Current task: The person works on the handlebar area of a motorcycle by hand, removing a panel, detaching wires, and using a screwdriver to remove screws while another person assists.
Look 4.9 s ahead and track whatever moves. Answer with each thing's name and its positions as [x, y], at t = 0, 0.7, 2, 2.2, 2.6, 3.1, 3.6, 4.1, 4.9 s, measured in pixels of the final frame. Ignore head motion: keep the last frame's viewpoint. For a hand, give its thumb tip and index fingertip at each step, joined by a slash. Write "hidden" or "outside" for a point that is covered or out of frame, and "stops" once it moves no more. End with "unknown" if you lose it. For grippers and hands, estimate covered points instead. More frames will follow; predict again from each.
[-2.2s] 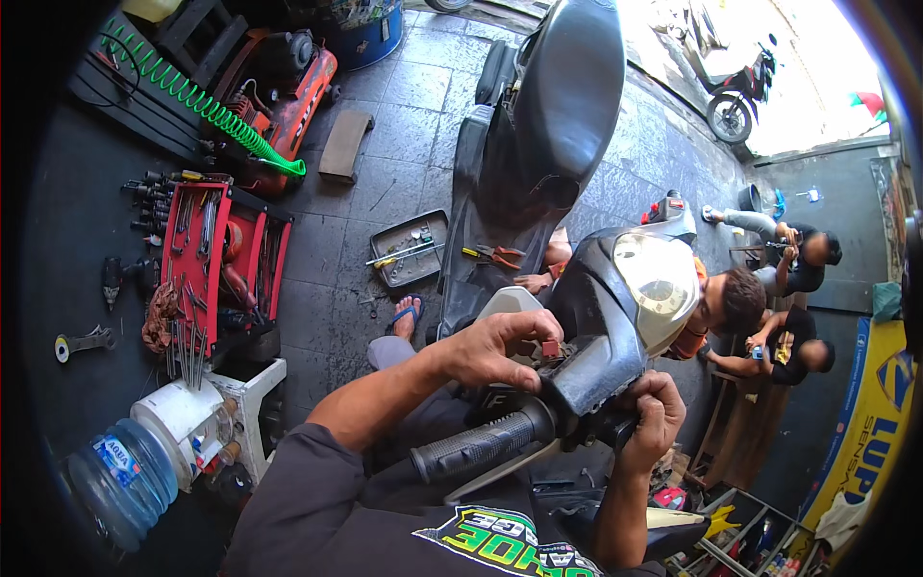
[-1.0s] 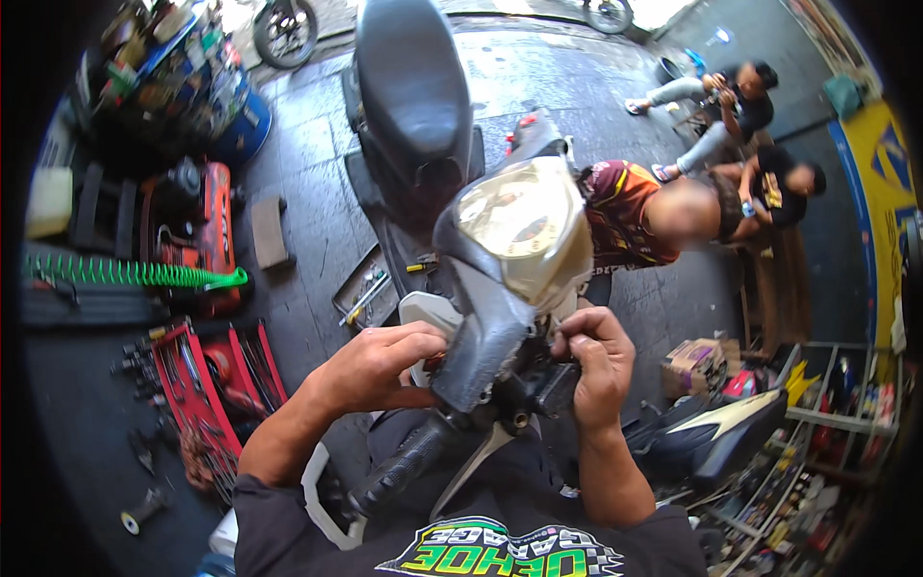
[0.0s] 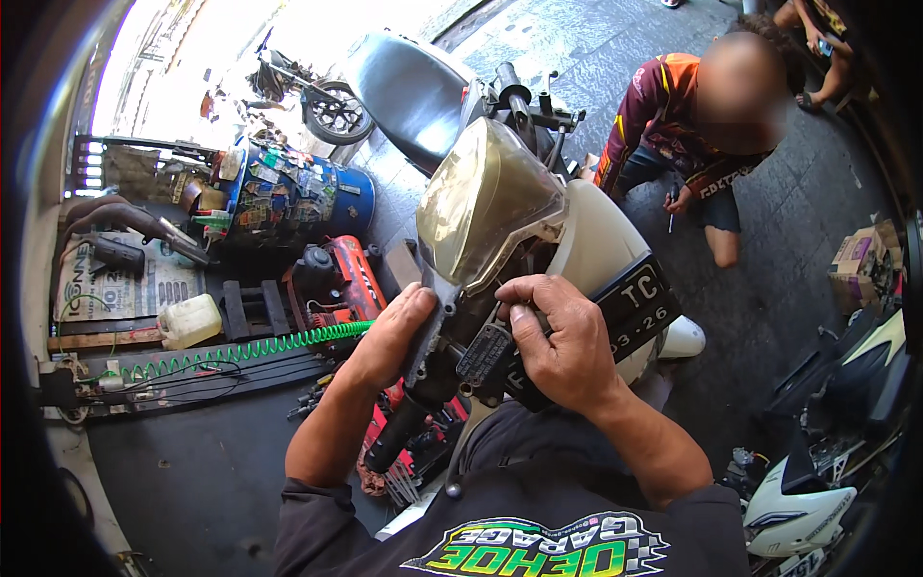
black handlebar cover with speedometer: [461, 238] [464, 237] [487, 228] [487, 228] [488, 230] [488, 233] [487, 227] stops
left hand: [424, 284]/[452, 296] [428, 277]/[478, 290] [484, 329]/[490, 340] [470, 329]/[476, 336] [479, 339]/[489, 325] [481, 388]/[475, 349] [486, 386]/[472, 352] [484, 383]/[475, 355] [466, 358]/[473, 352]
right hand: [519, 308]/[507, 297] [545, 296]/[529, 287] [469, 520]/[488, 508] [378, 414]/[397, 401] [471, 397]/[499, 368] [484, 410]/[525, 384] [480, 408]/[519, 387] [473, 389]/[516, 388] [482, 398]/[510, 391]

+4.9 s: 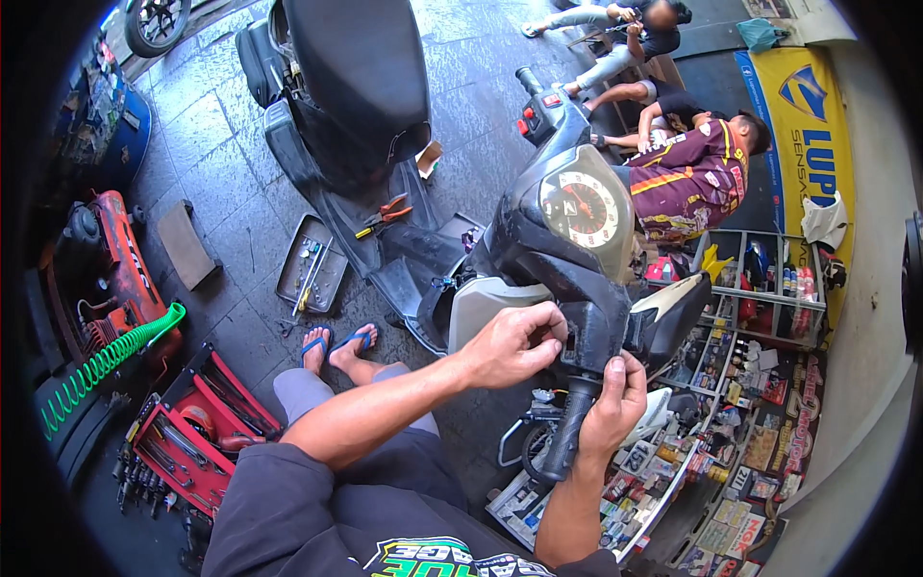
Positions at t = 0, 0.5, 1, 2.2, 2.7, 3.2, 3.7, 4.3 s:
black handlebar cover with speedometer: [565, 231] [566, 227] [564, 230] [550, 248] [544, 236] [559, 253] [573, 256] [573, 241]
left hand: [556, 344]/[558, 338] [539, 336]/[538, 326] [526, 333]/[530, 338] [532, 361]/[536, 364] [545, 356]/[536, 359] [557, 374]/[535, 375] [571, 398]/[553, 389] [565, 143]/[576, 157]
right hand: [620, 361]/[611, 354] [607, 372]/[599, 358] [583, 387]/[597, 359] [601, 377]/[592, 393] [589, 235]/[620, 222] [543, 124]/[564, 128] [586, 131]/[583, 133] [585, 121]/[585, 120]

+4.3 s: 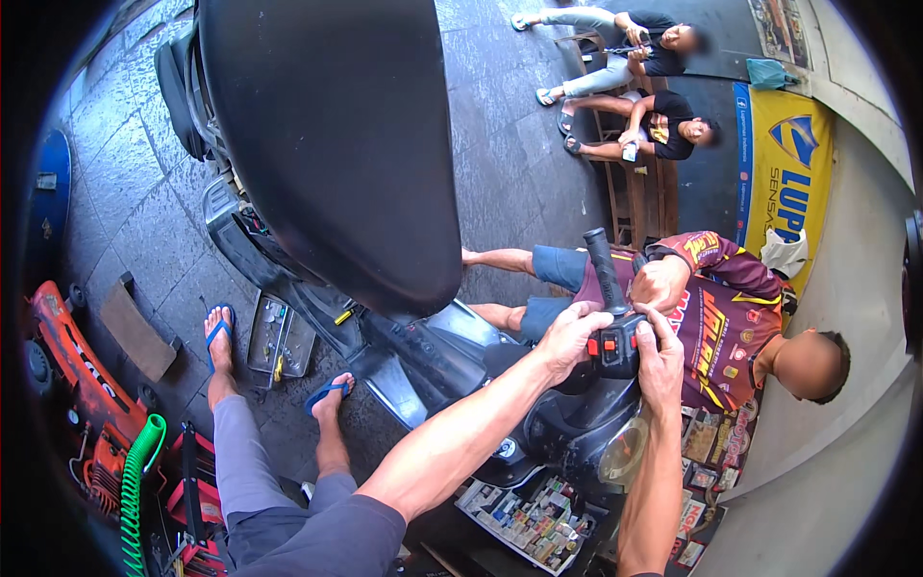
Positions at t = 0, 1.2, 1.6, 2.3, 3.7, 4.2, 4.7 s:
left hand: [606, 316]/[607, 313] [579, 309]/[587, 316] [586, 304]/[594, 314] [591, 306]/[598, 315] [366, 383]/[357, 381] [359, 422]/[338, 414] [575, 547]/[589, 532]
right hand: [642, 325]/[638, 306] [621, 307]/[611, 310] [616, 305]/[617, 306] [627, 309]/[626, 309] [641, 511]/[647, 499] [589, 535]/[589, 520] [560, 529]/[550, 516]

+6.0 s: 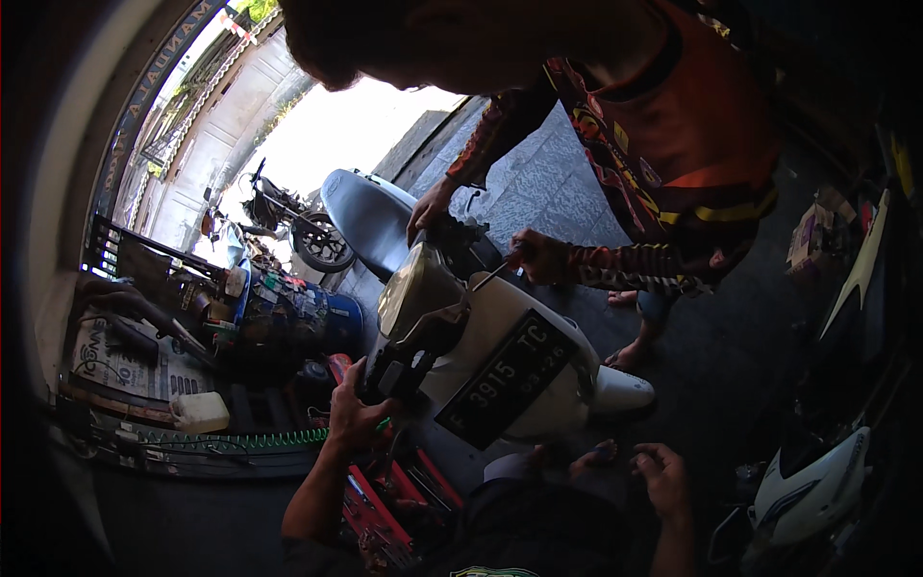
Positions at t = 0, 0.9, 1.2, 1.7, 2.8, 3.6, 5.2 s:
black handlebar cover with speedometer: [408, 303] [405, 304] [404, 307] [417, 303] [395, 292] [404, 299] [420, 321]
left hand: [399, 403]/[372, 359] [376, 386]/[373, 356] [355, 389]/[378, 357] [376, 368]/[395, 355] [362, 366]/[367, 360] [368, 372]/[376, 366] [399, 382]/[408, 380]
right hand: [639, 457]/[633, 451] [579, 444]/[576, 438] [520, 449]/[522, 441] [452, 420]/[454, 411] [449, 410]/[445, 401] [423, 384]/[415, 379] [492, 429]/[500, 422]

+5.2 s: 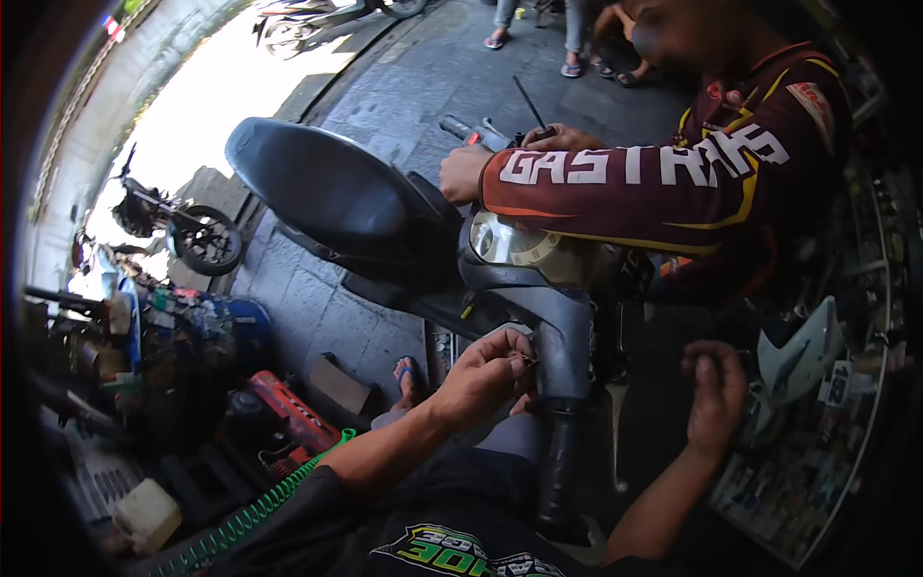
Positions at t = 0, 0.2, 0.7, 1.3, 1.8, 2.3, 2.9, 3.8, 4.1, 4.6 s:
small red switch with wire connector: [528, 361] [570, 366] [568, 372] [557, 374] [564, 374] stops
left hand: [522, 361]/[529, 354] [557, 369]/[562, 359] [557, 362]/[568, 363] [553, 381]/[573, 358] [565, 377]/[577, 359] [562, 388]/[580, 366] [555, 387]/[579, 368] [563, 397]/[568, 378] [563, 375]/[568, 374] [563, 360]/[570, 363]
right hand: [697, 352]/[688, 345] [681, 532]/[683, 512] [564, 427]/[580, 411] [565, 386]/[564, 352] [567, 373]/[570, 358] [576, 379]/[574, 362] [575, 382]/[574, 363] [582, 386]/[588, 375] [573, 392]/[578, 377] [571, 393]/[576, 384]

